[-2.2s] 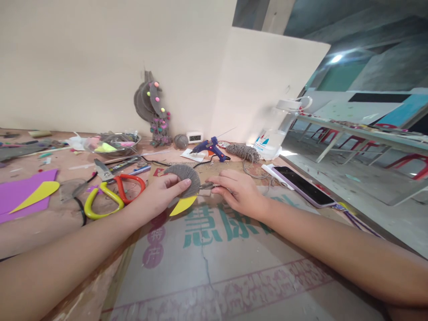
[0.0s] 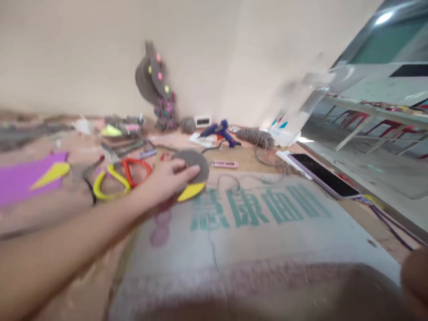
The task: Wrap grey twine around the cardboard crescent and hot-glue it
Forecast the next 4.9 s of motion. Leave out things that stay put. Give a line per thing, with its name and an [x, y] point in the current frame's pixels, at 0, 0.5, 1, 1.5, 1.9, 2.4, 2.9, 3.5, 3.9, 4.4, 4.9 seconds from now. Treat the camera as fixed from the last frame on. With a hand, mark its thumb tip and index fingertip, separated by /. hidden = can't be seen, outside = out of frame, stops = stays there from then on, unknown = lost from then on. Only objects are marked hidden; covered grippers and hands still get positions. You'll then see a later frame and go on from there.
blue hot glue gun: [220, 131] [220, 131] [220, 131] [219, 132] [232, 119] [256, 150] [249, 177] [247, 176] [245, 177] stops
left hand: [203, 174]/[188, 185] [201, 171]/[189, 183] [201, 171]/[189, 184] [201, 169]/[188, 183] [200, 170]/[185, 182] [196, 165]/[183, 178] [196, 164]/[189, 173] stops

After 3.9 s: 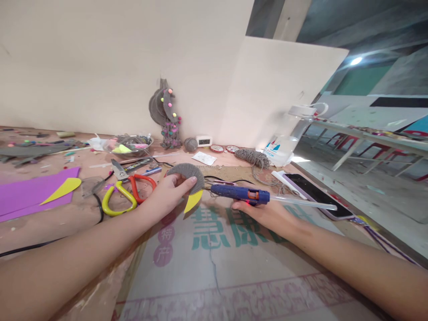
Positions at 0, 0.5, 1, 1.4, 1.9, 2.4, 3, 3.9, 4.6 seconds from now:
blue hot glue gun: [241, 193] [240, 195] [240, 196] [240, 196] [240, 196] [240, 196] [240, 193] [252, 171] [221, 152]
right hand: [232, 202]/[229, 192] [231, 204]/[231, 198] [231, 204]/[231, 200] [231, 205]/[230, 198] [231, 205]/[231, 200] [231, 204]/[232, 201] [232, 202]/[230, 195] [245, 178]/[241, 184] [220, 157]/[224, 158]

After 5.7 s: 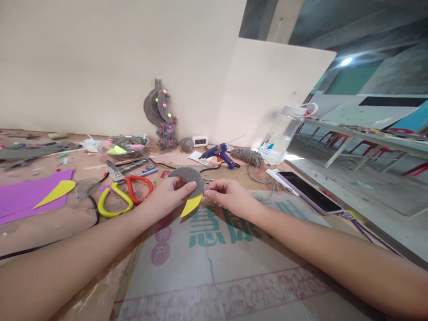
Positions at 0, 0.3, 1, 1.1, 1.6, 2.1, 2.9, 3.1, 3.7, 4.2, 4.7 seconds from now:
grey twine strand: [205, 195] [205, 195] [211, 186] [211, 186] [207, 190] [207, 190] [208, 188] [208, 188] [205, 187] [210, 185] [209, 186]
left hand: [197, 182]/[193, 192] [198, 183]/[191, 194] [200, 188]/[192, 184] [200, 192]/[193, 186] [197, 199]/[199, 188] [198, 199]/[199, 188] [197, 187]/[194, 186] [197, 186]/[192, 184] [193, 181]/[188, 180] [193, 181]/[189, 180] [197, 186]/[193, 184]
right hand: [204, 193]/[206, 198] [205, 190]/[208, 198] [210, 183]/[212, 190] [210, 183]/[212, 190] [206, 188]/[208, 194] [206, 189]/[207, 196] [207, 187]/[208, 193] [208, 186]/[208, 194] [209, 186]/[204, 187] [218, 182]/[210, 179] [211, 184]/[207, 188]

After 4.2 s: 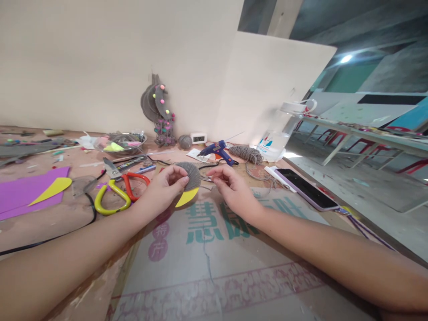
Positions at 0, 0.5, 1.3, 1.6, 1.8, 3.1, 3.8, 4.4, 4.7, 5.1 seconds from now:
blue hot glue gun: [218, 150] [218, 150] [218, 150] [218, 150] [218, 150] [218, 150] [218, 147] [238, 170] [233, 186] [229, 190]
grey twine strand: [207, 181] [206, 182] [202, 191] [202, 192] [202, 191] [209, 165] [215, 185] [215, 185] hidden hidden
right hand: [216, 179]/[208, 175] [208, 180]/[204, 184] [202, 189]/[206, 192] [203, 190]/[204, 193] [205, 187]/[204, 193] [223, 167]/[221, 163] [221, 156]/[223, 153] [228, 180]/[229, 180] [226, 196]/[229, 195] [221, 199]/[222, 193]

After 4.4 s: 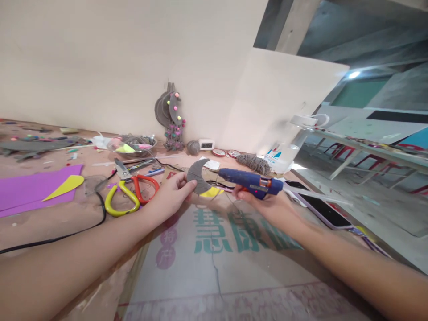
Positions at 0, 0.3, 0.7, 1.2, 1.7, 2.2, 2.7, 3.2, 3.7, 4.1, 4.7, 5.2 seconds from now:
blue hot glue gun: [253, 182] [246, 197] [241, 201] [239, 202] [239, 202] [240, 201] [241, 200] [242, 197] [244, 194] [245, 193] [265, 156] [222, 156]
right hand: [240, 191]/[240, 190] [236, 206]/[239, 206] [231, 209]/[232, 203] [230, 210]/[231, 205] [230, 210]/[229, 200] [230, 209]/[231, 204] [233, 206]/[234, 203] [234, 203]/[235, 201] [235, 200]/[238, 200] [237, 198]/[236, 195] [253, 159]/[248, 170] [219, 160]/[223, 161]

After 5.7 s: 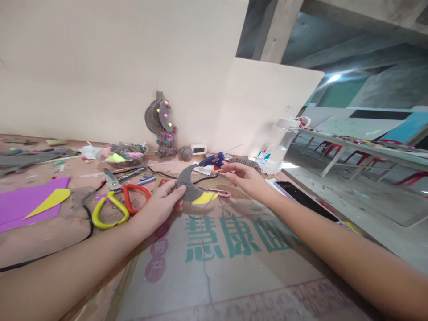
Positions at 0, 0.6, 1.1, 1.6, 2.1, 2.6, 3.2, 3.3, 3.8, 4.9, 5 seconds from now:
twine-wrapped yellow cardboard crescent: [187, 185] [188, 188] [194, 198] [196, 195] [196, 196] [195, 194] [198, 195] [198, 195] [195, 196] [200, 194] [199, 194]
grey twine strand: [223, 202] [221, 190] [209, 199] [211, 200] [212, 200] [212, 203] [212, 204] [211, 203] [211, 195] [212, 205] [212, 205]
left hand: [188, 187]/[183, 196] [189, 189]/[187, 197] [193, 193]/[196, 194] [200, 214]/[194, 200] [200, 212]/[194, 204] [198, 211]/[192, 203] [201, 213]/[194, 206] [201, 214]/[194, 207] [198, 202]/[184, 203] [198, 211]/[196, 203] [198, 211]/[196, 204]
right hand: [225, 175]/[220, 168] [224, 185]/[225, 192] [214, 202]/[206, 195] [214, 205]/[213, 200] [217, 197]/[217, 203] [215, 205]/[216, 209] [214, 201]/[215, 206] [214, 201]/[214, 206] [223, 186]/[213, 185] [212, 207]/[215, 213] [212, 205]/[215, 213]

